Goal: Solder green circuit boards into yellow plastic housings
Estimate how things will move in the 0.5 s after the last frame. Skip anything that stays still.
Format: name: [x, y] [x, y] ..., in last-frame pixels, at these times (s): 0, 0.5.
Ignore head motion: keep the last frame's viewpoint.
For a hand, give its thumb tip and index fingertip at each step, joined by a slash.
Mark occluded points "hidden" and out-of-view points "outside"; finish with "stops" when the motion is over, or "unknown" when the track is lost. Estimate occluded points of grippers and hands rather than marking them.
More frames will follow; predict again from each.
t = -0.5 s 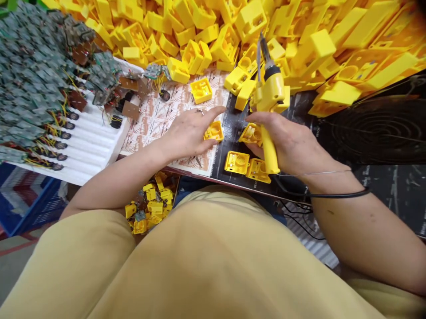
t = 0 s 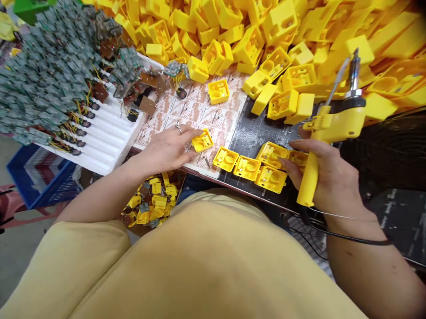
yellow soldering gun: [316, 119] [344, 133]
yellow plastic housing: [202, 141] [246, 122]
left hand: [196, 150]/[200, 130] [247, 123]/[235, 121]

